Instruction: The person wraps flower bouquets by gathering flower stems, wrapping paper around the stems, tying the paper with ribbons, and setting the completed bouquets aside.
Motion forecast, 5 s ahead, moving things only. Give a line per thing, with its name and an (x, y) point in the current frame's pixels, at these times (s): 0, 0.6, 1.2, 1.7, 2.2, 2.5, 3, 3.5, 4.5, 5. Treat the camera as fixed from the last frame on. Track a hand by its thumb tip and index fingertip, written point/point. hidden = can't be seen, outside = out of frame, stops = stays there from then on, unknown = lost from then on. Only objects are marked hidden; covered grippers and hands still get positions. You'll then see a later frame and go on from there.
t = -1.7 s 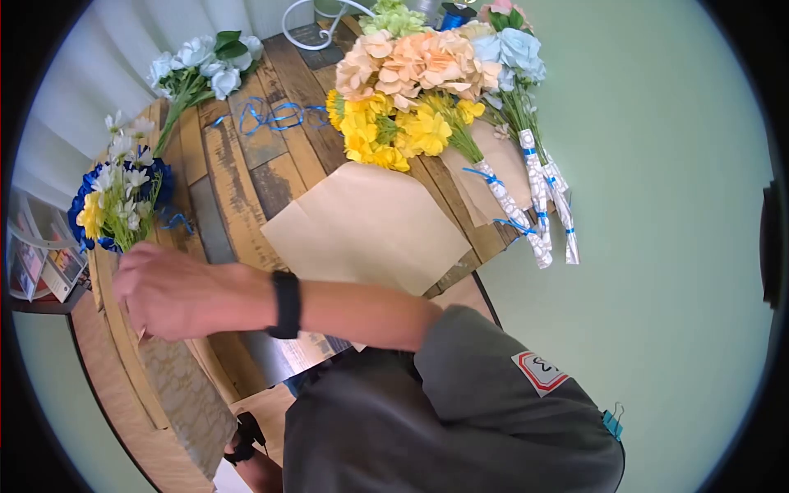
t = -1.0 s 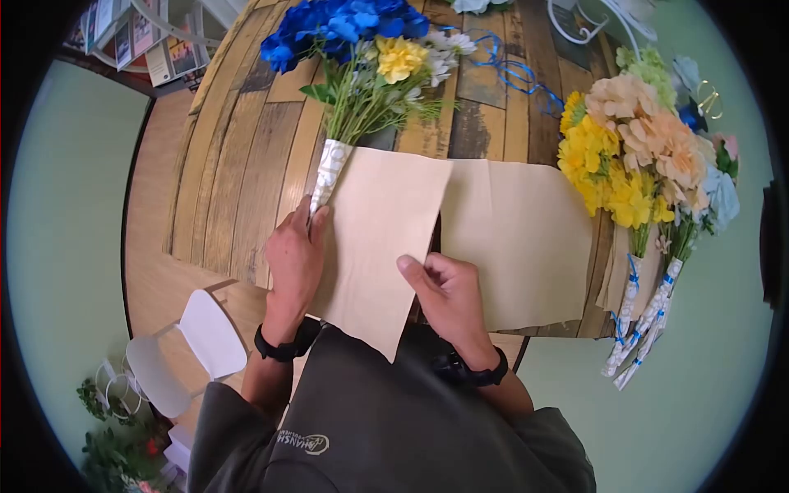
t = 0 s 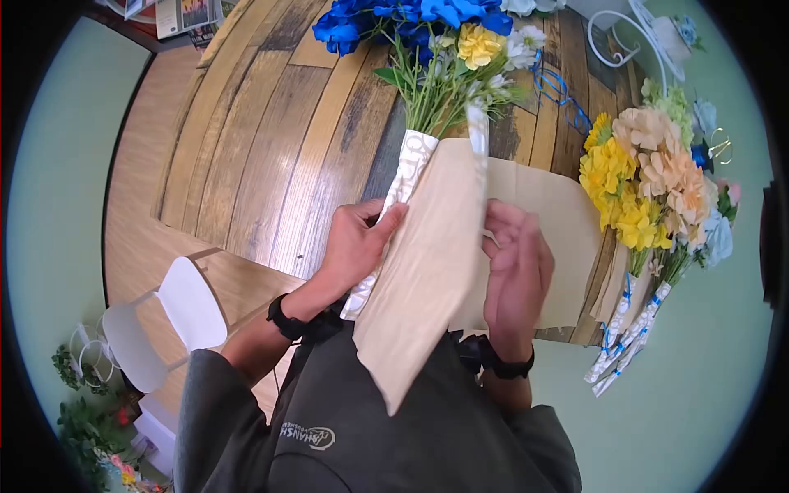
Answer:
blue, yellow and white flower bouquet: (438, 74) (430, 70) (375, 83) (359, 70) (379, 75) (372, 76) (355, 69) (331, 87) (274, 99) (254, 109)
white and gold patterned wrapping paper: (425, 253) (450, 260) (443, 267) (446, 231) (435, 243) (446, 240) (438, 206) (458, 194) (402, 191) (374, 209)
left hand: (402, 208)/(398, 222) (415, 220)/(405, 229) (402, 146)/(415, 150) (382, 109)/(398, 133) (394, 114)/(396, 122) (391, 110)/(394, 118) (378, 100)/(378, 111) (380, 118)/(393, 126) (338, 160)/(348, 166) (314, 159)/(329, 151)
right hand: (507, 230)/(486, 210) (452, 174)/(408, 159) (489, 191)/(443, 172) (525, 211)/(474, 185) (497, 218)/(485, 219) (515, 202)/(503, 204) (519, 224)/(523, 209) (405, 210)/(423, 188) (340, 227)/(350, 200) (420, 210)/(438, 180)

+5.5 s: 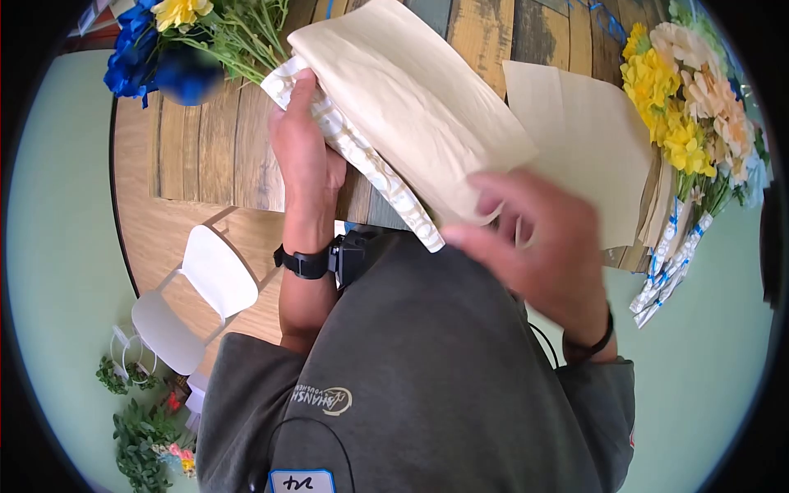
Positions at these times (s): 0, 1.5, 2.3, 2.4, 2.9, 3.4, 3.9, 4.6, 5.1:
blue, yellow and white flower bouquet: (228, 43) (243, 37) (233, 38) (226, 41) (252, 62) (262, 23) (261, 24) (265, 4) outside
white and gold patterned wrapping paper: (401, 121) (397, 135) (371, 192) (373, 198) (407, 189) (413, 159) (479, 98) (463, 97) (448, 91)
left hand: (308, 72)/(323, 58) (351, 130)/(352, 116) (307, 153)/(327, 132) (301, 158)/(322, 136) (332, 151)/(337, 154) (353, 105)/(359, 92) (407, 70)/(414, 67) (385, 72)/(404, 67) (379, 67)/(405, 67)
right hand: (454, 224)/(482, 175) (480, 173)/(511, 157) (460, 214)/(439, 232) (439, 214)/(414, 225) (455, 207)/(490, 220) (476, 243)/(496, 219) (440, 187)/(464, 157) (468, 184)/(458, 185) (457, 200)/(474, 191)

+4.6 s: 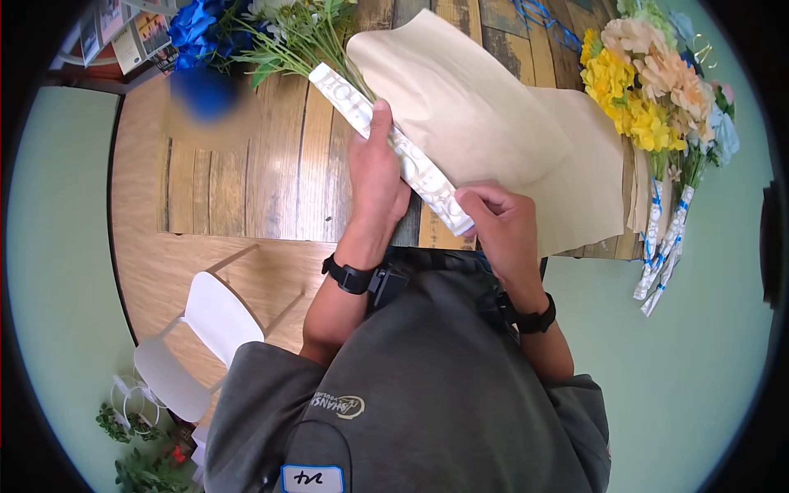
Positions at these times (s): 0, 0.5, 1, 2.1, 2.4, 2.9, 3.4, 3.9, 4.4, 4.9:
blue, yellow and white flower bouquet: (284, 43) (285, 35) (279, 44) (281, 39) (281, 39) (283, 38) (277, 32) (268, 44) (261, 50) (279, 59)
white and gold patterned wrapping paper: (450, 117) (438, 112) (429, 118) (425, 90) (436, 97) (433, 106) (411, 127) (438, 115) (423, 132) (458, 98)
left hand: (385, 101)/(399, 98) (380, 96)/(400, 98) (380, 97)/(397, 102) (380, 91)/(410, 95) (348, 84)/(361, 88) (348, 78)/(352, 86) (302, 75)/(342, 67) (321, 78)/(351, 77) (332, 78)/(362, 78) (336, 66)/(365, 75)
right hand: (463, 191)/(455, 195) (456, 204)/(470, 193) (456, 201)/(463, 200) (441, 183)/(443, 147) (436, 187)/(436, 155) (419, 191)/(434, 141) (427, 73)/(445, 64) (425, 34)/(445, 44) (327, 44)/(349, 46) (443, 270)/(446, 236)

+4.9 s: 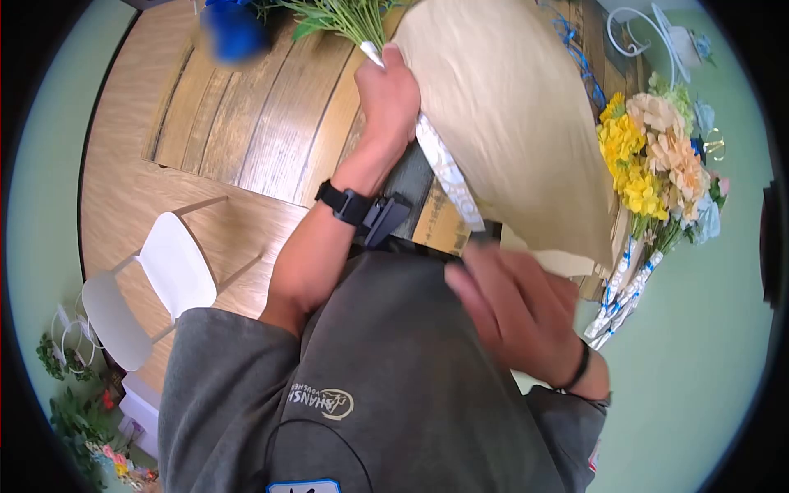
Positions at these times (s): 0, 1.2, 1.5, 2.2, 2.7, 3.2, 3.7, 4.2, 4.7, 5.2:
blue, yellow and white flower bouquet: (339, 18) (332, 22) (333, 17) (346, 1) (349, 3) outside (344, 0) outside outside outside
white and gold patterned wrapping paper: (493, 117) (487, 102) (463, 112) (452, 117) (448, 135) (433, 132) (466, 140) (351, 166) (353, 161) (379, 188)
left hand: (392, 47)/(415, 65) (387, 39)/(416, 54) (388, 41)/(417, 60) (388, 47)/(402, 74) (385, 42)/(401, 68) (371, 24)/(398, 43) (380, 34)/(391, 61) (354, 68)/(389, 83) (307, 115)/(354, 126) (360, 26)/(412, 28)
right hand: (464, 273)/(483, 245) (473, 196)/(477, 202) (460, 202)/(463, 208) (444, 206)/(452, 203) (502, 127)/(512, 115) (479, 106)/(473, 111) (479, 89)/(482, 86) (433, 62)/(422, 73) (417, 140)/(423, 167) (430, 168)/(407, 191)

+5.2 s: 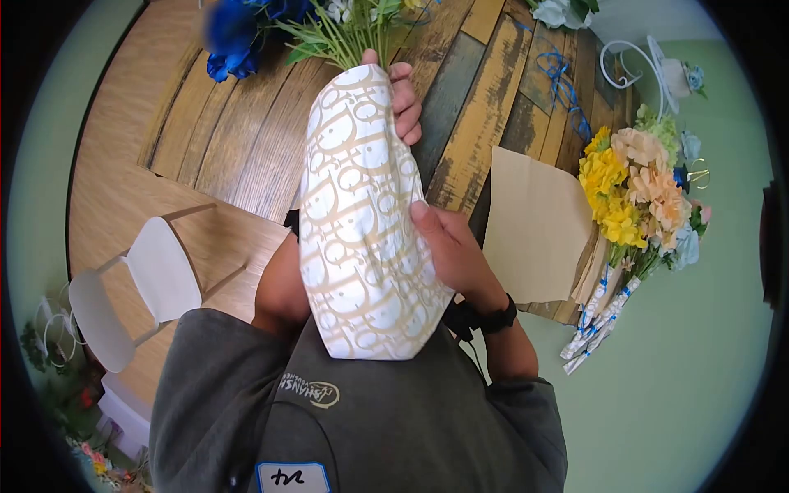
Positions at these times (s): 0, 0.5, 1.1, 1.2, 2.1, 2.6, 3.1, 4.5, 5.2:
blue, yellow and white flower bouquet: (339, 27) (340, 23) (357, 34) (352, 31) (379, 22) (383, 21) (361, 36) (355, 24) outside
white and gold patterned wrapping paper: (367, 219) (387, 231) (438, 151) (448, 150) (476, 190) (492, 193) (464, 205) (443, 134) (513, 166)
left hand: (360, 59)/(410, 66) (360, 54)/(401, 67) (400, 46)/(404, 70) (398, 48)/(399, 75) (426, 53)/(427, 77) (417, 34)/(445, 66) (417, 47)/(417, 94) (398, 23)/(394, 39) (447, 17)/(442, 33)
right hand: (416, 203)/(394, 221) (421, 203)/(387, 223) (488, 178)/(504, 149) (502, 180)/(506, 166) (469, 163)/(432, 155) (466, 189)/(426, 186) (496, 204)/(472, 177) (486, 179)/(486, 171) (494, 169)/(464, 144)

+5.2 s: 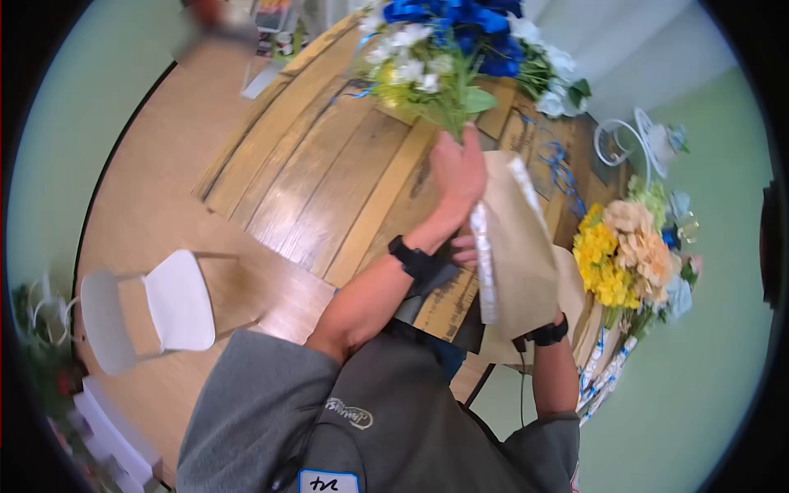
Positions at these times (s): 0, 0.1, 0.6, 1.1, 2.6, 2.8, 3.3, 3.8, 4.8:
blue, yellow and white flower bouquet: (438, 76) (443, 74) (445, 86) (419, 82) (395, 61) (401, 61) (424, 73) (464, 90) (428, 108)
white and gold patterned wrapping paper: (512, 240) (490, 238) (431, 257) (414, 271) (416, 212) (461, 183) (490, 210) (504, 237) (486, 205)
left hand: (467, 123)/(463, 134) (466, 124)/(463, 138) (466, 132)/(454, 125) (454, 147)/(451, 172) (428, 112)/(415, 134) (446, 93)/(448, 108) (466, 101)/(454, 123) (497, 138)/(489, 156) (473, 109)/(471, 148)
right hand: (497, 242)/(475, 224) (487, 245)/(467, 231) (465, 235)/(453, 251) (453, 238)/(427, 247) (590, 138)/(602, 132) (497, 228)/(526, 172) (511, 256)/(511, 262) (485, 231)/(474, 228) (501, 250)/(508, 232)

